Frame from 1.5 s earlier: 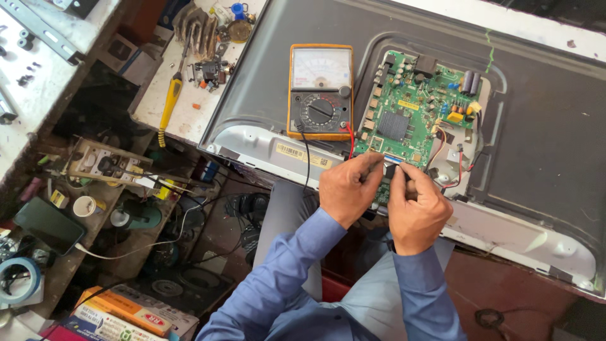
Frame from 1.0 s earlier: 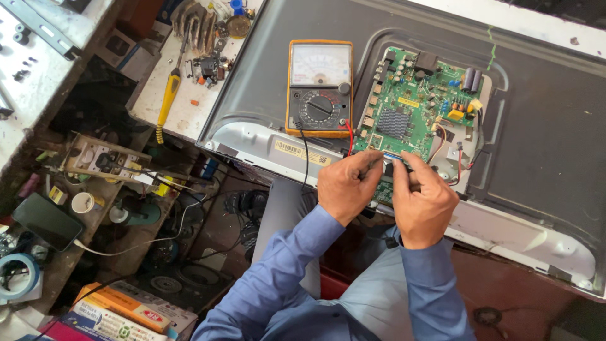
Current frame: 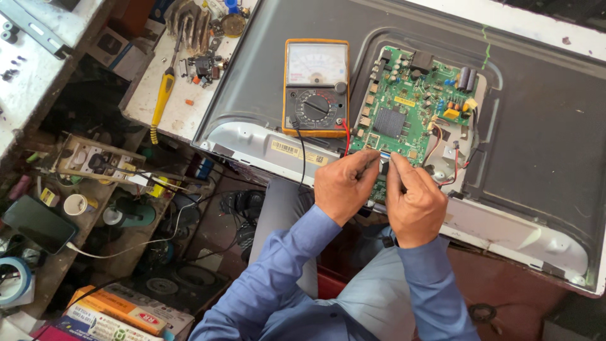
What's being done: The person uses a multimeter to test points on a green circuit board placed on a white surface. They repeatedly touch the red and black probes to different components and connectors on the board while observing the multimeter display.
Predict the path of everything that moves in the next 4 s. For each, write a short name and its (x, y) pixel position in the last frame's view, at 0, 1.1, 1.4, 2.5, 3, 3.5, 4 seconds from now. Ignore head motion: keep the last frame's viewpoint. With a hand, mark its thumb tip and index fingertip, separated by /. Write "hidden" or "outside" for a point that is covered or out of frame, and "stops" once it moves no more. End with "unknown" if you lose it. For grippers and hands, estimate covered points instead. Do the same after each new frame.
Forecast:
black multimeter probe: hidden hidden hidden (366, 260) (337, 266) (279, 224) hidden
left hand: (379, 161)/(376, 153) (383, 168)/(386, 150) (316, 200)/(300, 184) (272, 237)/(275, 254) (289, 246)/(284, 216) (289, 230)/(291, 217) (341, 270)/(352, 253)
right hand: (391, 165)/(394, 152) (397, 173)/(402, 154) (402, 222)/(407, 208) (360, 254)/(362, 251) (330, 266)/(334, 252) (333, 227)/(352, 204) (344, 260)/(348, 255)

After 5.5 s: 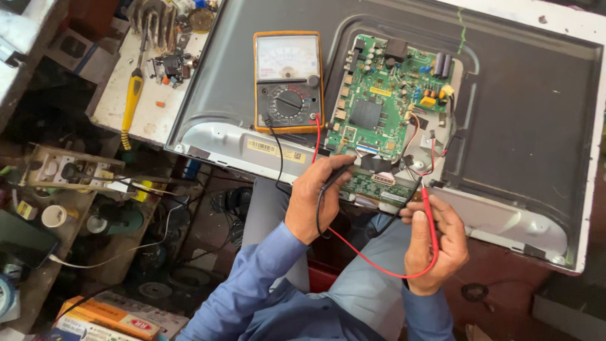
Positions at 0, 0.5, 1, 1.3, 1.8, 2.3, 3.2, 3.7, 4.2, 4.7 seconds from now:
black multimeter probe: (336, 174) (322, 136) (326, 127) (325, 126) (326, 126) (324, 126) (328, 125) (321, 126) stops
red multimeter probe: (429, 210) (420, 210) (417, 212) (408, 222) (408, 226) (404, 228) (408, 225) (403, 223) (419, 217) (423, 208)
left hand: (347, 176)/(349, 158) (332, 139)/(333, 124) (332, 129)/(334, 120) (331, 127)/(332, 119) (331, 128)/(331, 121) (332, 126)/(330, 121) (336, 128)/(334, 121) (325, 129)/(327, 122) (332, 133)/(333, 126) (331, 131)/(331, 125)
right hand: (422, 214)/(432, 200) (415, 207)/(417, 196) (413, 210)/(413, 197) (409, 217)/(405, 206) (399, 211)/(408, 214) (395, 210)/(405, 218) (401, 208)/(410, 212) (395, 205)/(402, 213) (412, 209)/(415, 199) (415, 199)/(411, 197)

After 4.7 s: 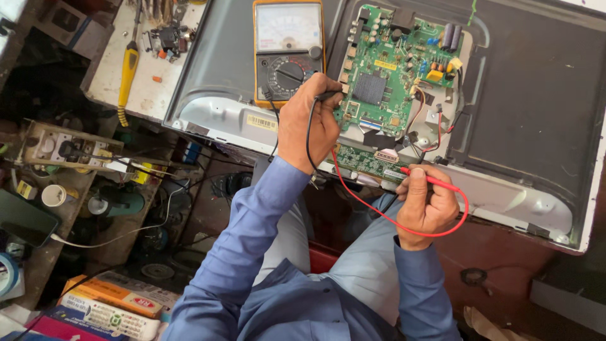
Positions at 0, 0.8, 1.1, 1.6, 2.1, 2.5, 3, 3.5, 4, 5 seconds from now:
red multimeter probe: (427, 178) (426, 179) (422, 177) (429, 165) (411, 140) stops
right hand: (419, 170)/(414, 168) (420, 171)/(417, 170) (413, 167)/(410, 166) (423, 159)/(421, 148) (399, 128)/(397, 123) (399, 125)/(396, 121) (398, 124)/(395, 120) (399, 126)/(397, 122) stops

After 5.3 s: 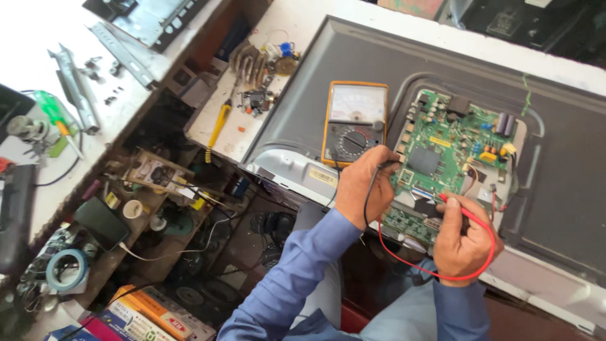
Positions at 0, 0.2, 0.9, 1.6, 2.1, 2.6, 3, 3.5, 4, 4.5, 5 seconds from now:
red multimeter probe: (462, 209) (463, 211) (465, 212) (466, 213) (467, 219) (466, 224) (515, 245) (484, 246) (496, 232) (560, 262) (541, 270)
right hand: (454, 199)/(453, 194) (454, 200)/(453, 194) (459, 203)/(456, 196) (457, 203)/(457, 196) (458, 207)/(460, 200) (458, 217)/(465, 208) (515, 243)/(518, 231) (481, 241)/(480, 230) (493, 229)/(491, 218) (560, 270)/(566, 251) (553, 273)/(540, 258)

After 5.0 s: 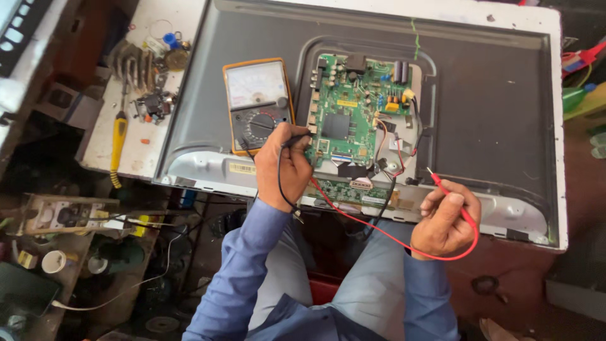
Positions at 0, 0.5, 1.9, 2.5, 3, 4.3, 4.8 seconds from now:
red multimeter probe: (450, 196) (426, 208) (384, 183) (385, 179) (380, 173) (372, 162) (371, 162)
left hand: (301, 139)/(302, 133) (300, 137)/(301, 132) (290, 138)/(292, 128) stops
right hand: (458, 196)/(447, 185) (425, 199)/(423, 190) (382, 184)/(385, 174) (383, 180)/(385, 171) (373, 167)/(375, 163) (365, 156)/(367, 153) (364, 156)/(365, 154)

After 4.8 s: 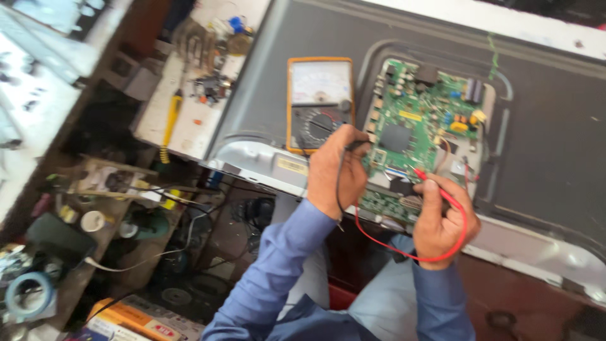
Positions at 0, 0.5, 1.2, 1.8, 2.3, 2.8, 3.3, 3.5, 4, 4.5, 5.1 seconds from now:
black multimeter probe: (355, 145) (355, 142) (354, 142) (354, 142) (355, 142) (357, 139) (358, 143) (353, 210) (375, 275) (388, 250) (417, 264)
red multimeter probe: (437, 189) (440, 188) (437, 187) (440, 188) (439, 189) (448, 202) (412, 255) (415, 260) (400, 284) (417, 280) (438, 294)
left hand: (360, 146)/(363, 139) (358, 144)/(363, 135) (362, 143)/(361, 136) (362, 143)/(362, 136) (362, 143)/(362, 137) (363, 140)/(364, 134) (368, 145)/(370, 137) (368, 196)/(375, 184) (362, 275)/(363, 267) (360, 298)/(353, 293) (355, 305)/(358, 294)
right hand: (431, 181)/(432, 178) (436, 181)/(437, 178) (432, 179)/(433, 175) (435, 180)/(436, 177) (434, 180)/(435, 177) (444, 200)/(448, 191) (406, 247)/(411, 240) (409, 254)/(417, 246) (374, 283)/(388, 272) (398, 275)/(406, 266) (424, 293)/(433, 277)

